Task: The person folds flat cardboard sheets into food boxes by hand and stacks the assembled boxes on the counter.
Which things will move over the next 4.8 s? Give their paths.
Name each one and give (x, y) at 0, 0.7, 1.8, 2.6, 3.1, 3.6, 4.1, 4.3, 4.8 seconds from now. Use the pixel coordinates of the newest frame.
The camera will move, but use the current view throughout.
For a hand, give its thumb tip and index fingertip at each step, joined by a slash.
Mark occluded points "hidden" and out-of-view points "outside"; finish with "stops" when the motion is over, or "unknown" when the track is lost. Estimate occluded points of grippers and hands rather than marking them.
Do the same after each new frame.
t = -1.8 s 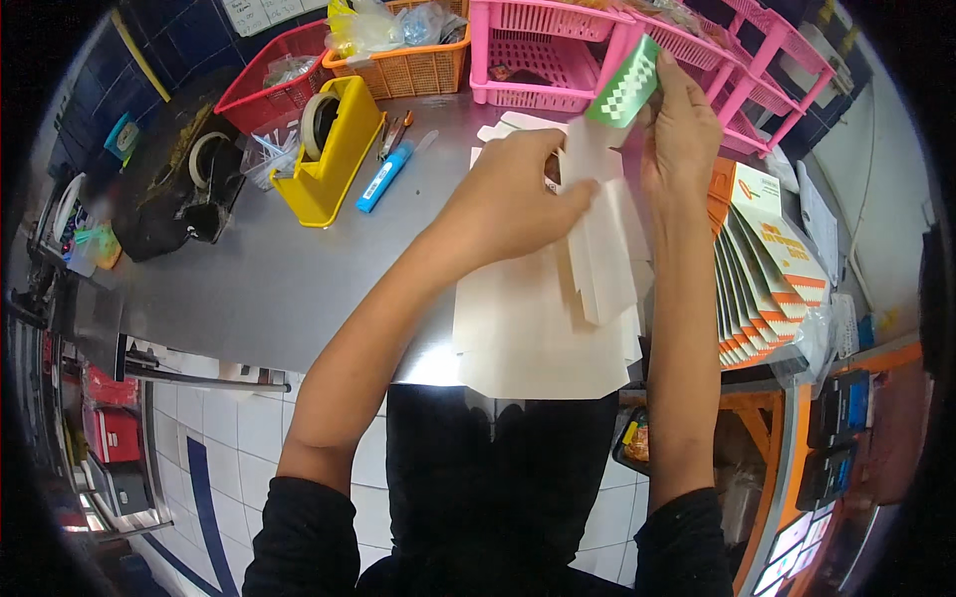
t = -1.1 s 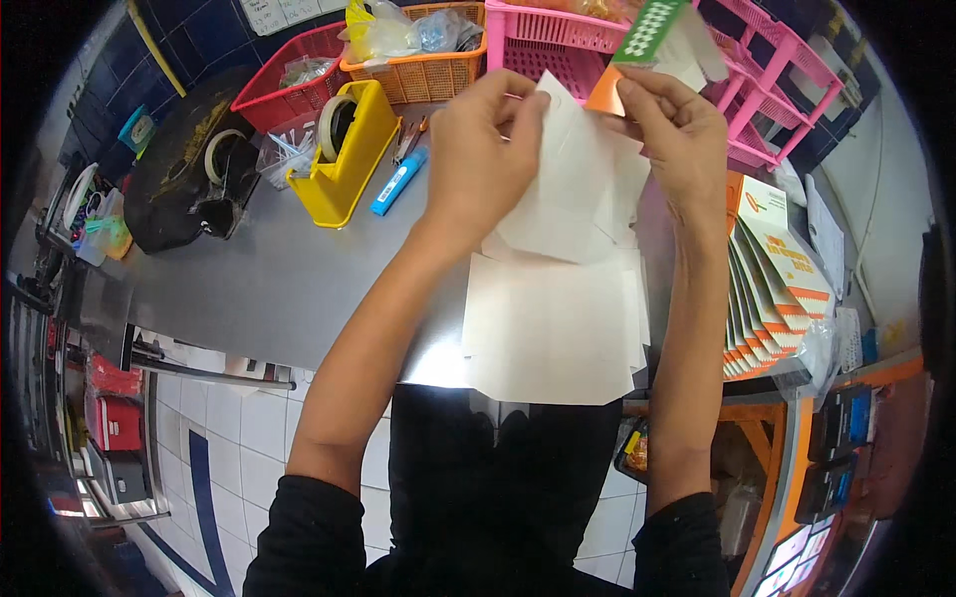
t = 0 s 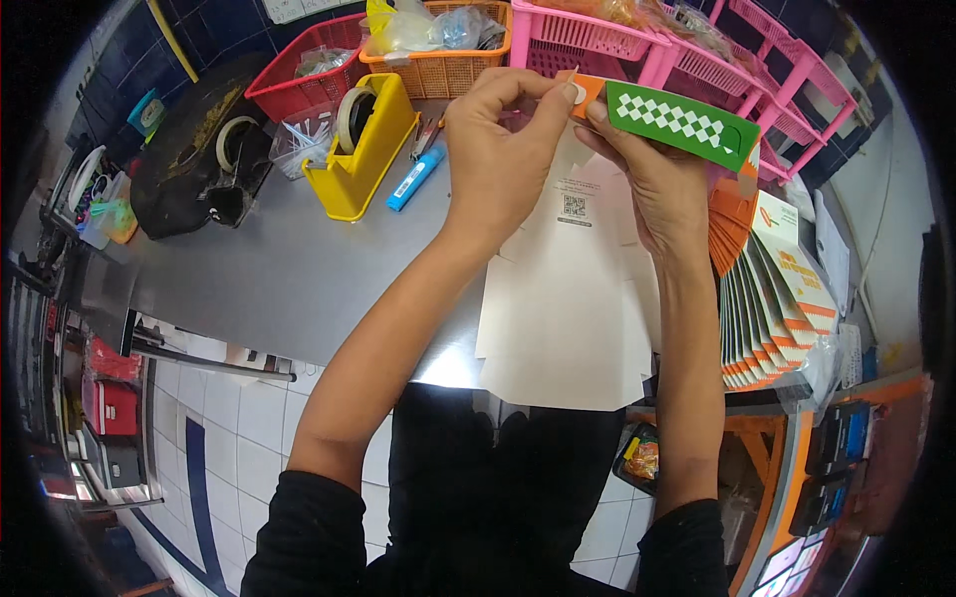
printed cardboard food box: (657, 122) (624, 61) (686, 169) (551, 176) (628, 62) (567, 57) (503, 71) (510, 70) (514, 70)
left hand: (568, 94)/(566, 98) (509, 78)/(494, 76) (560, 104)/(562, 97) (535, 99)/(525, 76) (561, 131)/(564, 84) (536, 104)/(525, 96) (563, 120)/(569, 126) (561, 122)/(571, 122) (569, 129)/(575, 118)
right hand: (594, 107)/(598, 96) (559, 148)/(576, 117) (591, 113)/(582, 93) (619, 118)/(666, 99) (624, 100)/(606, 106) (598, 103)/(581, 122) (585, 121)/(583, 120) stops

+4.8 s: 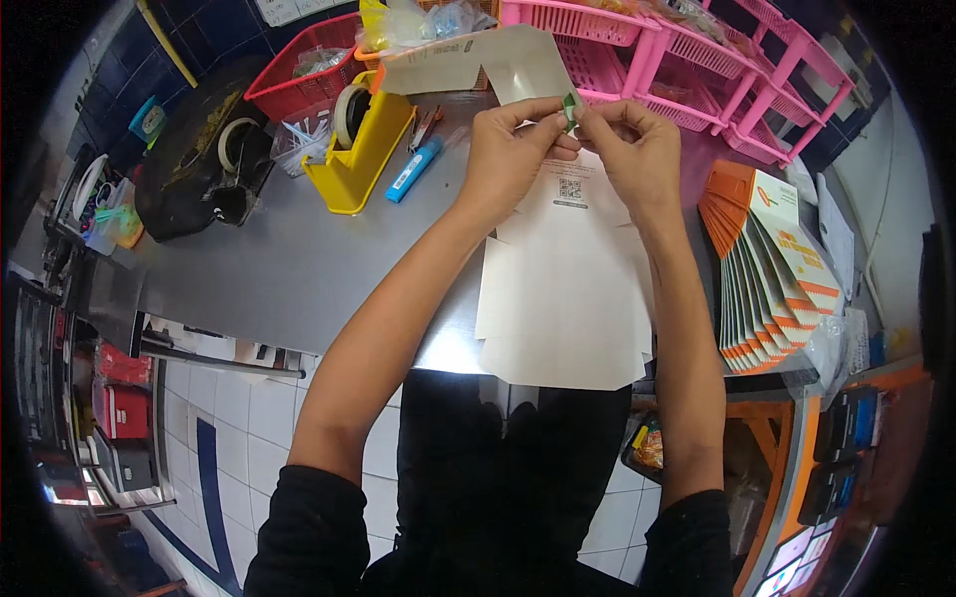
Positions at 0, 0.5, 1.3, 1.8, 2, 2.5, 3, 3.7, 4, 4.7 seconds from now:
printed cardboard food box: (505, 60) (536, 72) (495, 106) (504, 84) (505, 84) (485, 75) (498, 106) (555, 166) (566, 158) (516, 101)
left hand: (562, 116)/(568, 104) (570, 134)/(572, 135) (535, 86)/(555, 89) (559, 99)/(568, 102) (564, 104)/(569, 106) (570, 122)/(571, 115) (596, 137)/(595, 129) (546, 49)/(566, 50) (553, 63)/(566, 53) (574, 80)/(586, 47)
right hand: (580, 109)/(580, 112) (582, 103)/(589, 102) (572, 112)/(574, 96) (591, 93)/(592, 95) (588, 101)/(588, 103) (593, 102)/(589, 104) (617, 98)/(615, 73) (602, 82)/(605, 53) (621, 79)/(618, 47) (615, 86)/(604, 76)

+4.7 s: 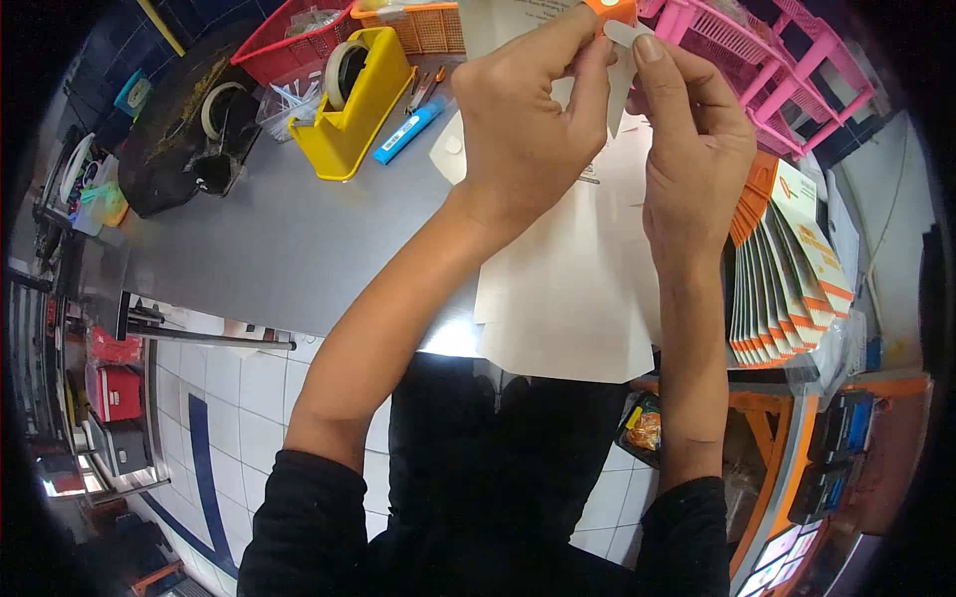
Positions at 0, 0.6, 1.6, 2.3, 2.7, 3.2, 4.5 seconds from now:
printed cardboard food box: (545, 52) (606, 53) (840, 192) (794, 239) (771, 266) (815, 229) (815, 229)
printed cardboard food box: (568, 261) (568, 261) (568, 261) (568, 261) (568, 261) (568, 261) (559, 233)
left hand: (604, 40)/(621, 6) (590, 26)/(595, 10) (766, 167)/(700, 79) (782, 192)/(784, 164) (752, 245)/(791, 202) (520, 57)/(514, 47) (535, 75)/(541, 80)
right hand: (649, 52)/(635, 41) (688, 40)/(670, 15) unknown

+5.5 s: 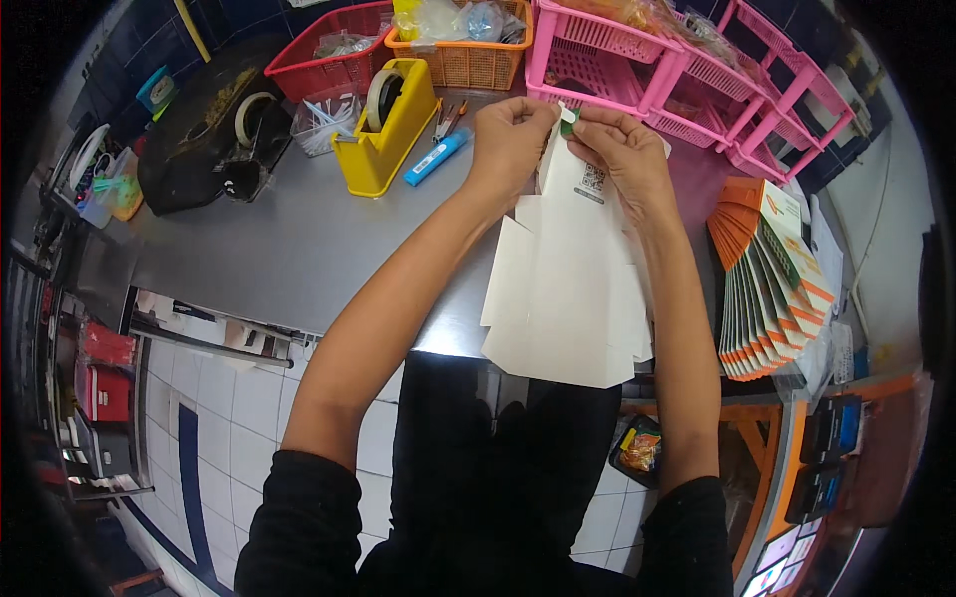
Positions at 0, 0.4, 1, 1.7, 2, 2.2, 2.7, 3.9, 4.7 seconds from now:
printed cardboard food box: (571, 251) (582, 246) (618, 195) (621, 111) (651, 105) (652, 110) (607, 39) (666, 161) (622, 139)
left hand: (556, 106)/(559, 115) (590, 134)/(597, 116) (596, 164)/(591, 147) (549, 69)/(540, 82) (568, 83)/(565, 90) (568, 84)/(566, 91) (528, 85)/(505, 85) (558, 98)/(560, 92) (530, 87)/(518, 65)
right hand: (578, 122)/(578, 112) (604, 98)/(596, 98) (646, 84)/(656, 96) (620, 93)/(618, 80) (598, 98)/(604, 85) (594, 104)/(600, 89) (555, 150)/(570, 106) (602, 118)/(600, 96) (606, 103)/(643, 86)

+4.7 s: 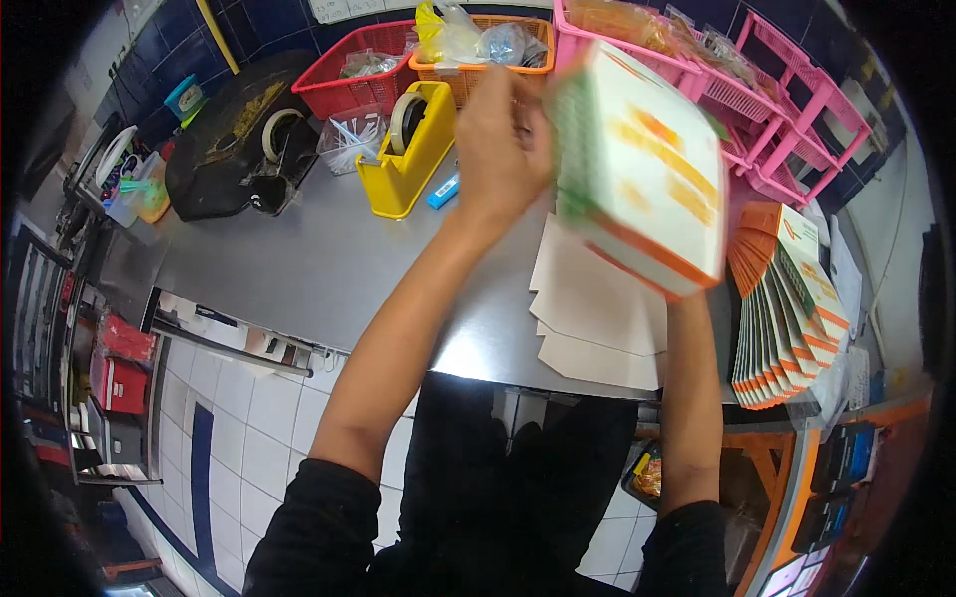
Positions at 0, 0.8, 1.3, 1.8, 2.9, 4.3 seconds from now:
printed cardboard food box: (639, 167) (589, 74) (544, 67) (557, 92) (550, 98) (535, 111)
left hand: (549, 114)/(536, 92) (560, 118)/(544, 111) (567, 128)/(571, 134) (573, 146)/(589, 149) (588, 163)/(593, 156) (583, 147)/(590, 149)
right hand: (623, 131)/(660, 112) (609, 128)/(587, 138) (604, 140)/(599, 138) (604, 146)/(602, 150) (610, 134)/(589, 158) (611, 138)/(617, 121)

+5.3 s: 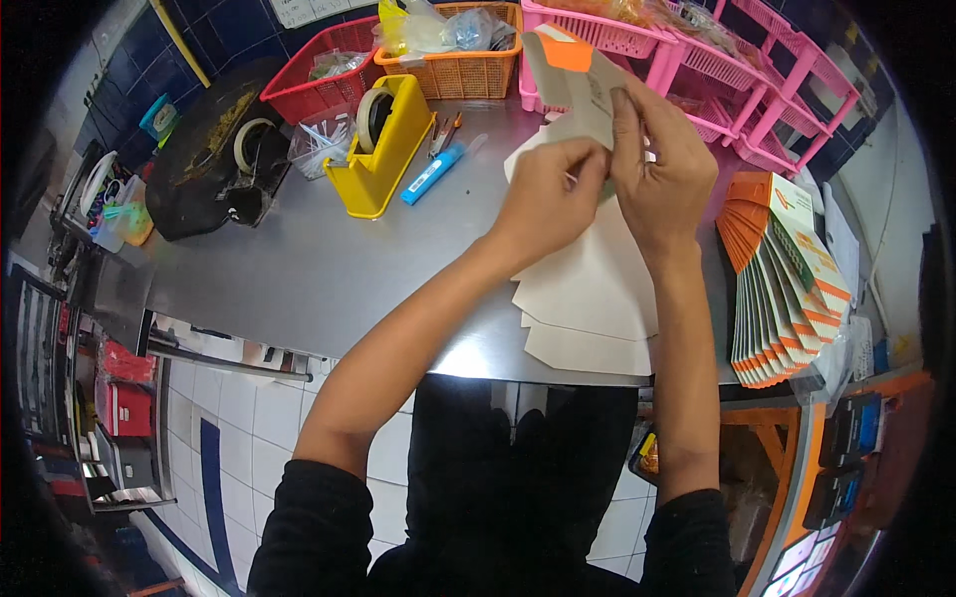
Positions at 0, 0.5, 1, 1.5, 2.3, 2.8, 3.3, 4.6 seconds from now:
printed cardboard food box: (583, 112) (576, 171) (545, 135) (520, 106) (634, 174) (805, 268) (860, 221) (815, 267)
left hand: (597, 157)/(600, 161) (547, 74)/(549, 66) (569, 96)/(566, 85) (578, 112)/(577, 90) (547, 70)/(570, 65) (679, 167)/(639, 90) (801, 120)/(776, 30) (585, 102)/(590, 83)
right hand: (614, 99)/(618, 77) (608, 97)/(607, 74) (607, 103)/(604, 96) (602, 107)/(596, 102) (687, 72)/(654, 54) (808, 169)/(765, 114) (893, 254)/(908, 232) (686, 203)/(702, 177)

